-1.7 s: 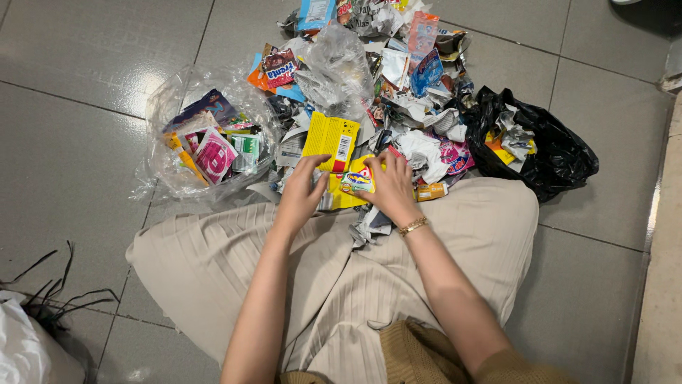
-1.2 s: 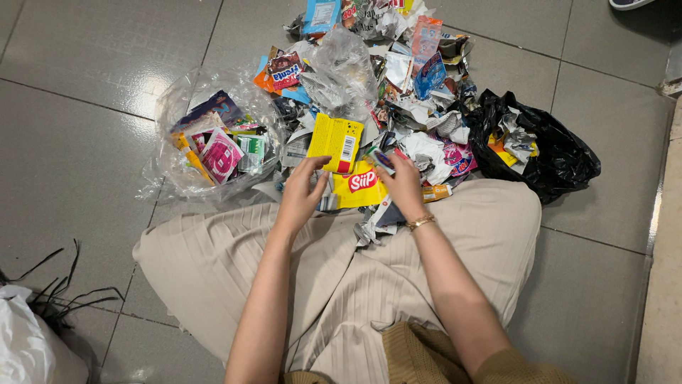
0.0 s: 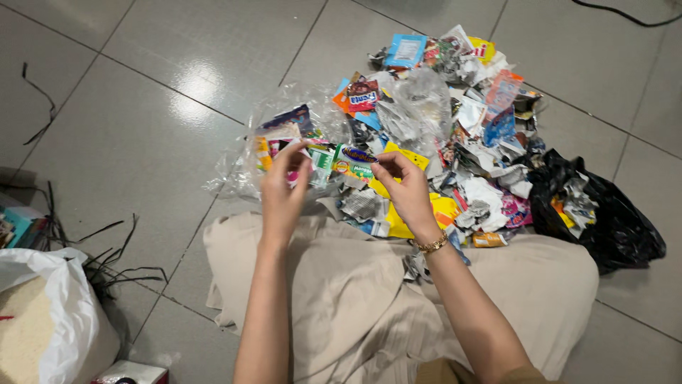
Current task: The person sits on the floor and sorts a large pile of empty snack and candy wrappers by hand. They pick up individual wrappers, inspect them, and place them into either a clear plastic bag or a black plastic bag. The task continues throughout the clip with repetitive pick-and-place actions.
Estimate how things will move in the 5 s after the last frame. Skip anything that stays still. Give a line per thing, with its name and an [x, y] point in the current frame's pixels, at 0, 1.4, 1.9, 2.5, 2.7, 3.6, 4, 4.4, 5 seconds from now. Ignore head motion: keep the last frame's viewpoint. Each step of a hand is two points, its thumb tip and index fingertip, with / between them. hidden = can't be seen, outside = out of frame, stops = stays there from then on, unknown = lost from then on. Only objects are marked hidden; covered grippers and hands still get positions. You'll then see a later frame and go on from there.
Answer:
green and white sachet: [355, 163] [314, 154] stops
small orange sachet: [489, 239] [489, 239] [489, 239] [489, 239] [495, 231] [498, 218] [502, 208] [504, 191] [481, 212]
left hand: [308, 162]/[305, 142] [272, 158]/[259, 130] [354, 175]/[358, 154] [476, 221]/[487, 206] [502, 235]/[508, 223] [504, 207]/[501, 205] [492, 194]/[493, 194] [492, 202]/[493, 194] [474, 210]/[474, 208]
right hand: [374, 168]/[376, 164] [340, 150]/[338, 141] [432, 175]/[428, 170] [541, 207]/[536, 203] [562, 210]/[553, 205] [541, 214]/[542, 205] [533, 214]/[534, 212] [509, 215]/[517, 210] [500, 219]/[511, 205]

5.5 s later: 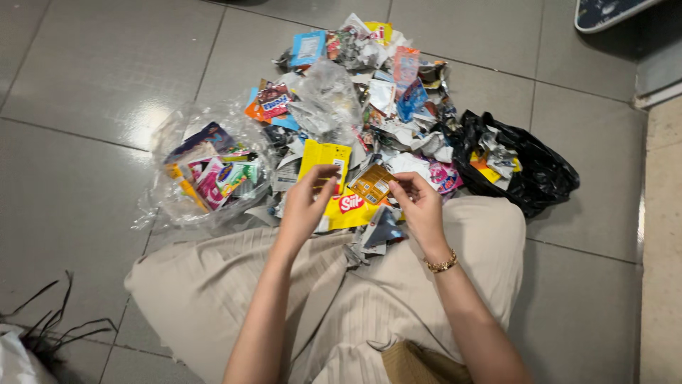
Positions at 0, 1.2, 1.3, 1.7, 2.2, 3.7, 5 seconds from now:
small orange sachet: [373, 183] [232, 178] [223, 180] [211, 181] stops
dark printed newspaper scrap: hidden hidden hidden hidden hidden [400, 186] [387, 170]
left hand: [333, 182]/[336, 171] [174, 187]/[138, 163] [173, 188]/[139, 162] [170, 185]/[139, 160] [211, 179]/[199, 155] [407, 167]/[402, 162] [380, 161]/[378, 168]
right hand: [393, 185]/[393, 180] [228, 169]/[226, 158] [222, 170]/[219, 155] [233, 163]/[231, 154] [307, 162]/[305, 154] [444, 157]/[440, 155] [410, 166]/[403, 165]

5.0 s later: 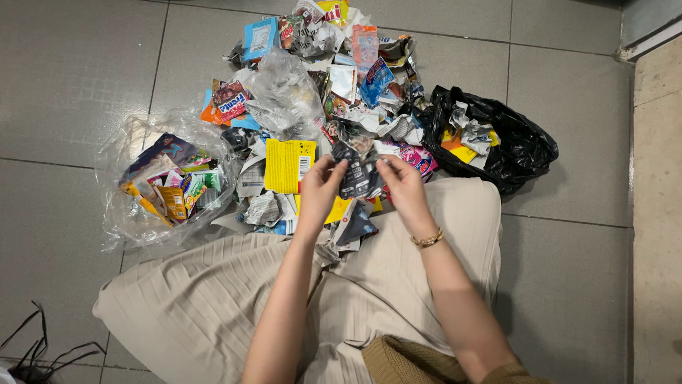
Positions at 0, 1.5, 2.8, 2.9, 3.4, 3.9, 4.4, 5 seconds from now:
dark printed newspaper scrap: [359, 167] [377, 166] [477, 149] [476, 147] [468, 138] stops
crumpled white paper: [388, 169] [388, 169] [388, 169] [388, 169] [377, 158] [376, 163] [373, 167] [399, 168]
left hand: [346, 163]/[345, 170] [368, 172]/[368, 160] [380, 158]/[381, 153] [374, 156]/[375, 150] [349, 159]/[351, 154] [347, 160]/[350, 155] [361, 162]/[361, 147] [395, 172]/[389, 168]
right hand: [379, 163]/[372, 162] [376, 176]/[389, 149] [467, 148]/[485, 130] [466, 147]/[480, 132] [382, 174]/[386, 151] [393, 173]/[382, 156] [381, 177]/[378, 168] [406, 154]/[413, 156]

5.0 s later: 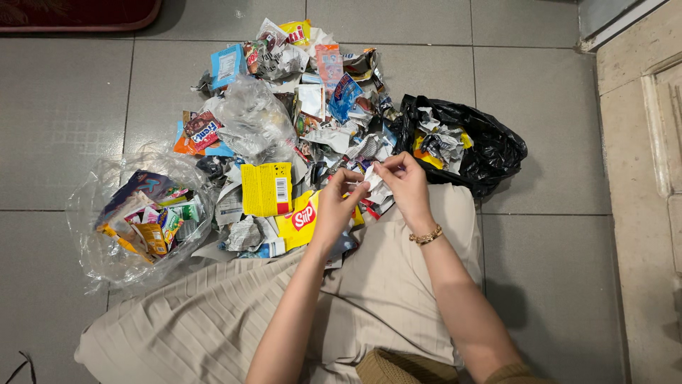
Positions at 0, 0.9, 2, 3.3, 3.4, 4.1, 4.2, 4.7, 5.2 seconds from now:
crumpled white paper: [373, 180] [373, 169] [442, 145] [420, 146] stops
torn magazine scrap with lettering: [342, 245] [342, 245] [342, 245] [342, 245] [342, 245] [329, 229] [327, 227] [320, 213] [322, 208]
yellow Siip wrapper: [309, 217] [309, 217] [309, 217] [309, 217] [309, 217] [300, 212] [299, 212] [298, 206] [314, 221]
left hand: [367, 185]/[362, 182] [365, 169]/[359, 161] [412, 162]/[415, 138] [335, 180]/[336, 162] [332, 186]/[332, 170] [332, 240]/[320, 212] [325, 230]/[320, 217] [309, 208]/[308, 206] [297, 194]/[301, 195]
right hand: [377, 166]/[384, 167] [375, 169]/[377, 158] [443, 154]/[452, 145] [393, 166]/[390, 159] [377, 175]/[375, 168] [335, 204]/[334, 194] [336, 202]/[334, 194] [322, 221]/[324, 196] [339, 198]/[339, 185]

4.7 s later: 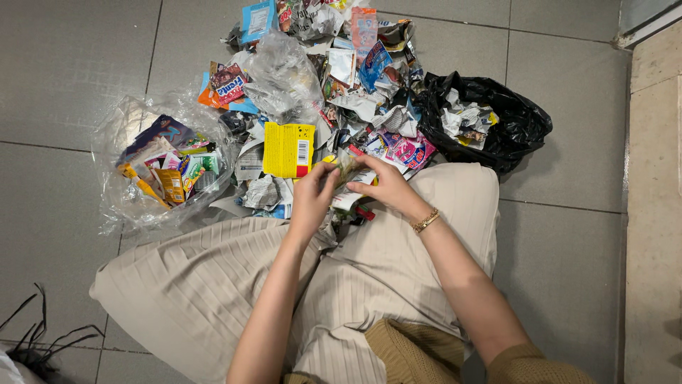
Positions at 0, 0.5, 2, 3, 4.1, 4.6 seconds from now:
torn magazine scrap with lettering: [350, 178] [352, 174] [373, 156] [476, 128] [468, 132] [466, 131]
purple and white wrapper: hidden hidden hidden hidden [393, 153] [399, 138]
yellow Siip wrapper: [332, 165] [339, 193] stops
left hand: [337, 172]/[336, 171] [326, 157]/[329, 160] [361, 153]/[359, 145] [373, 147]/[378, 142] [405, 162]/[376, 145] [395, 150]/[381, 139]
right hand: [348, 188]/[352, 163] [368, 166]/[369, 153] [363, 168]/[368, 137] [479, 124]/[481, 109] [465, 126]/[481, 107] [458, 127]/[467, 112]

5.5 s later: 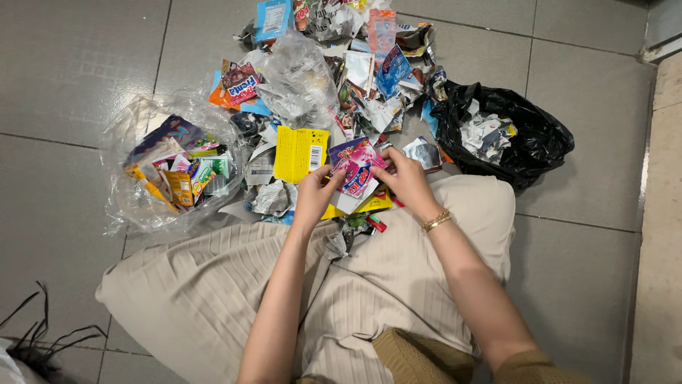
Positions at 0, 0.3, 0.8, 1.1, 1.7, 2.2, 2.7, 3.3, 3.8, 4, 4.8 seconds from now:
pink wrapper with blue logo: [359, 172] [360, 168] [361, 172] [335, 184] [269, 172] [205, 175] [175, 190] stops
purple and white wrapper: [346, 155] [344, 153] [347, 173] [347, 173] [347, 173] [347, 173] [347, 173] [347, 173] [347, 173] [344, 185] [320, 167]
left hand: [344, 173]/[341, 180] [339, 173]/[338, 176] [344, 174]/[334, 154] [319, 177]/[316, 171] [195, 202]/[197, 196] [115, 221]/[52, 212] [121, 217]/[69, 204] [141, 205]/[118, 186] [308, 188]/[304, 170] [327, 181]/[317, 166] [296, 181]/[290, 170]
right hand: [372, 169]/[380, 161] [383, 161]/[384, 162] [382, 166]/[381, 166] [349, 194]/[353, 175] [277, 186]/[279, 180] [201, 180]/[207, 174] [172, 187]/[171, 176] [253, 173]/[250, 168] [371, 162]/[369, 160] [386, 159]/[381, 157] [357, 171]/[356, 155]

